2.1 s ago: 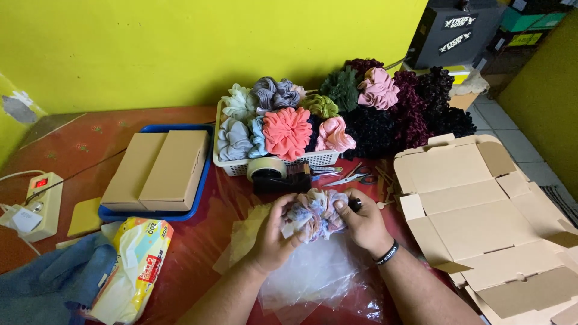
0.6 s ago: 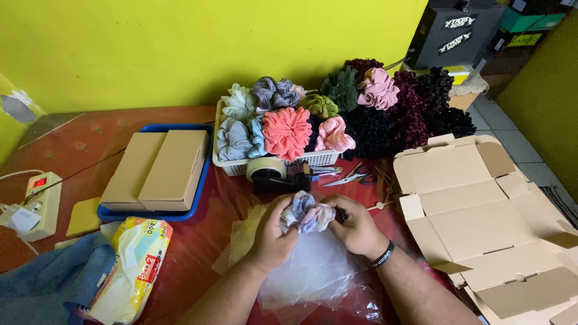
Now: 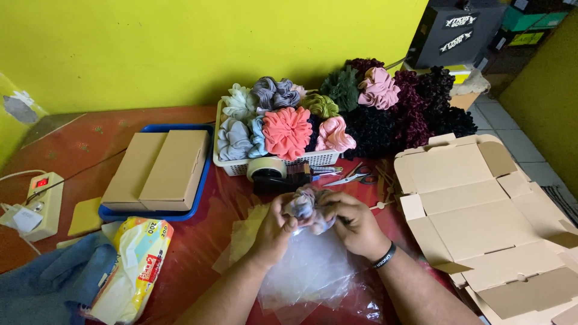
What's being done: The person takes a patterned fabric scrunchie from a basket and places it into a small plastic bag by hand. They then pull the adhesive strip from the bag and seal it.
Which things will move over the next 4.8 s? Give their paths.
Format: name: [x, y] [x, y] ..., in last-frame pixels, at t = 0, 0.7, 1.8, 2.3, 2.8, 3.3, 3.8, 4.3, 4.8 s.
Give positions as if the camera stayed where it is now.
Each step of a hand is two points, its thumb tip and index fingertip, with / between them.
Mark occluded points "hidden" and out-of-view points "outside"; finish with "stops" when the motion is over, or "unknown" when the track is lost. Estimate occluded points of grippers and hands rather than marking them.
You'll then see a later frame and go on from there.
pastel patterned fabric scrunchie: [309, 209] [308, 220] [307, 223] [314, 223] [308, 221] [307, 223] [315, 220] [309, 228] [309, 225]
black thread snips: [344, 219] [339, 217] [340, 217] [346, 210] [342, 212] [343, 212] [347, 207] [358, 216] [356, 207]
left hand: [295, 215]/[294, 194] [291, 229]/[298, 200] [288, 225]/[293, 199] [310, 232]/[299, 201] [298, 215]/[297, 212] [293, 211]/[294, 207] [327, 253]/[316, 209] [293, 212]/[295, 209] [296, 213]/[297, 210]
right hand: [326, 215]/[326, 220] [315, 225]/[316, 200] [318, 224]/[323, 214] [327, 210]/[328, 206] [318, 217]/[324, 190] [321, 213]/[322, 202] [330, 207]/[329, 204] [339, 215]/[334, 206] [369, 182]/[346, 194]

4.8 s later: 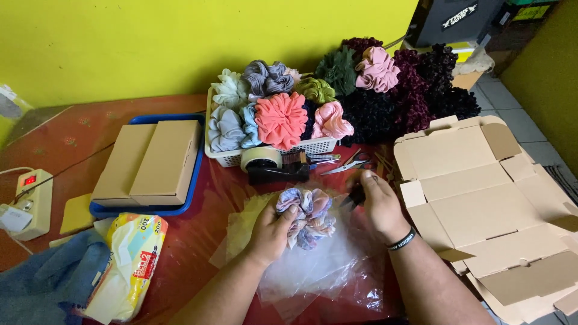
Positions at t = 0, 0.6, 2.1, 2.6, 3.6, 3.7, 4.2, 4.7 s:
black thread snips: [354, 197] [355, 201] [342, 193] [343, 196] [347, 193] [346, 193] [343, 197] [356, 191]
left hand: [292, 204]/[293, 201] [294, 206]/[295, 203] [303, 212]/[299, 207] [305, 216]/[299, 208] [305, 216]/[301, 208] [306, 216]/[301, 208] [307, 217]/[302, 209] [302, 212]/[300, 208]
right hand: [367, 171]/[344, 183] [346, 187]/[345, 191] [334, 198]/[338, 187] [329, 201]/[333, 190] [336, 193]/[338, 186] [334, 194]/[337, 187] [334, 197]/[337, 190] [365, 189]/[356, 183]

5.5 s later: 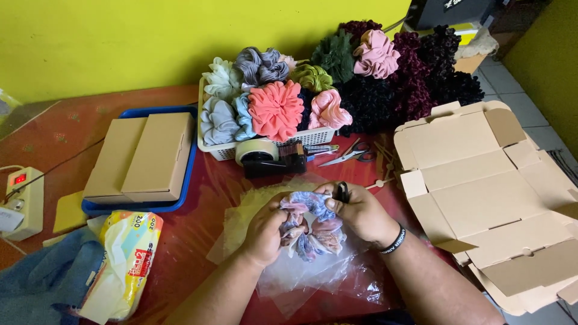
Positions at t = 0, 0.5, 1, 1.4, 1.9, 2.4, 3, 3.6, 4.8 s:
pastel patterned fabric scrunchie: [312, 224] [318, 226] [315, 237] [317, 239] [326, 230] [313, 228] [310, 220] [301, 224] [303, 219]
black thread snips: [341, 192] [342, 194] [335, 201] [337, 202] [340, 188] [333, 202] [345, 192] [334, 201] [337, 193]
left hand: [286, 213]/[298, 200] [291, 217]/[301, 196] [301, 219]/[304, 215] [301, 221]/[305, 216] [322, 237]/[311, 205] [307, 220]/[296, 221] [287, 201]/[285, 203] [277, 201]/[288, 198] [278, 194]/[279, 207]
right hand: [320, 201]/[314, 194] [323, 201]/[320, 201] [317, 210]/[319, 213] [319, 212]/[318, 214] [325, 194]/[323, 195] [312, 231]/[312, 203] [318, 201]/[319, 191] [312, 213]/[307, 191] [322, 203]/[314, 188]

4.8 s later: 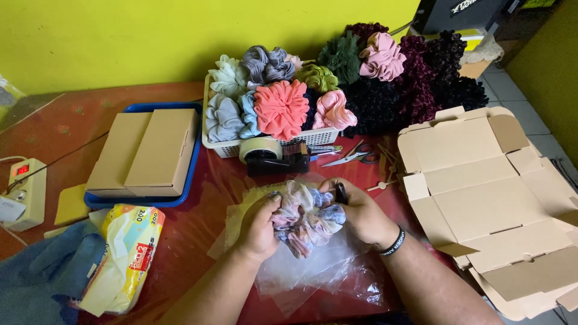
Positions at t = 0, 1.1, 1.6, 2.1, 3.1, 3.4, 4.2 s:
pastel patterned fabric scrunchie: [306, 218] [312, 218] [317, 211] [316, 209] [302, 215] [309, 216] [304, 210]
black thread snips: [340, 193] [342, 193] [347, 188] [348, 186] [329, 212] [340, 199] [338, 214]
left hand: [283, 192]/[283, 205] [273, 192]/[280, 178] [231, 181]/[249, 184] [254, 181]/[247, 164] [301, 206]/[296, 201] [295, 202]/[297, 203] [294, 207]/[298, 215]
right hand: [325, 202]/[317, 187] [329, 199]/[319, 186] [330, 196]/[323, 184] [330, 194]/[325, 181] [310, 223]/[303, 207] [319, 210]/[311, 198] [316, 212]/[314, 195]

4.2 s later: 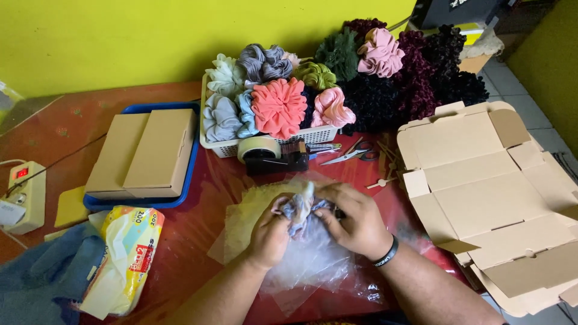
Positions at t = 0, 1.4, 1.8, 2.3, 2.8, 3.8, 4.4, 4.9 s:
pastel patterned fabric scrunchie: [303, 209] [309, 226] [312, 227] [312, 205] [313, 199] [308, 211] [301, 190] [295, 188]
black thread snips: [338, 213] [352, 203] [363, 196] [333, 205] [342, 194] [348, 188] [336, 218] [336, 209]
left hand: [293, 206]/[298, 214] [303, 215]/[308, 213] [303, 217]/[295, 220] [308, 215]/[305, 181] [299, 209]/[297, 187] [286, 195]/[294, 205] [308, 208]/[311, 190] [275, 185]/[298, 199]
right hand: [315, 210]/[314, 194] [333, 207]/[331, 195] [346, 188]/[339, 205] [312, 214]/[309, 185] [325, 198]/[323, 175] [326, 190]/[327, 188] [328, 200]/[313, 182] [312, 209]/[309, 195]

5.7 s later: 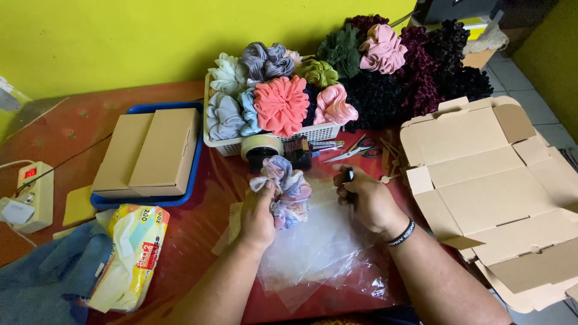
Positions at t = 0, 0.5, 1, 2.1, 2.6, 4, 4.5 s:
pastel patterned fabric scrunchie: [284, 191] [297, 194] [236, 169] [271, 228] [270, 190] [234, 197] [229, 246]
black thread snips: [350, 187] [340, 173] [341, 182] stops
small clear plastic bag: hidden hidden [292, 231] [308, 193] [303, 181] [233, 150] [219, 206]
left hand: [290, 184]/[289, 192] [295, 193]/[288, 186] [229, 167]/[222, 168] [257, 227]/[288, 185] [266, 194]/[276, 179] [228, 196]/[220, 173] [223, 250]/[224, 210]
right hand: [345, 189]/[333, 168] [342, 179]/[336, 156] [312, 266]/[298, 239] [328, 197]/[326, 203] [364, 168]/[345, 167] [320, 236]/[319, 208] [332, 249]/[319, 246]

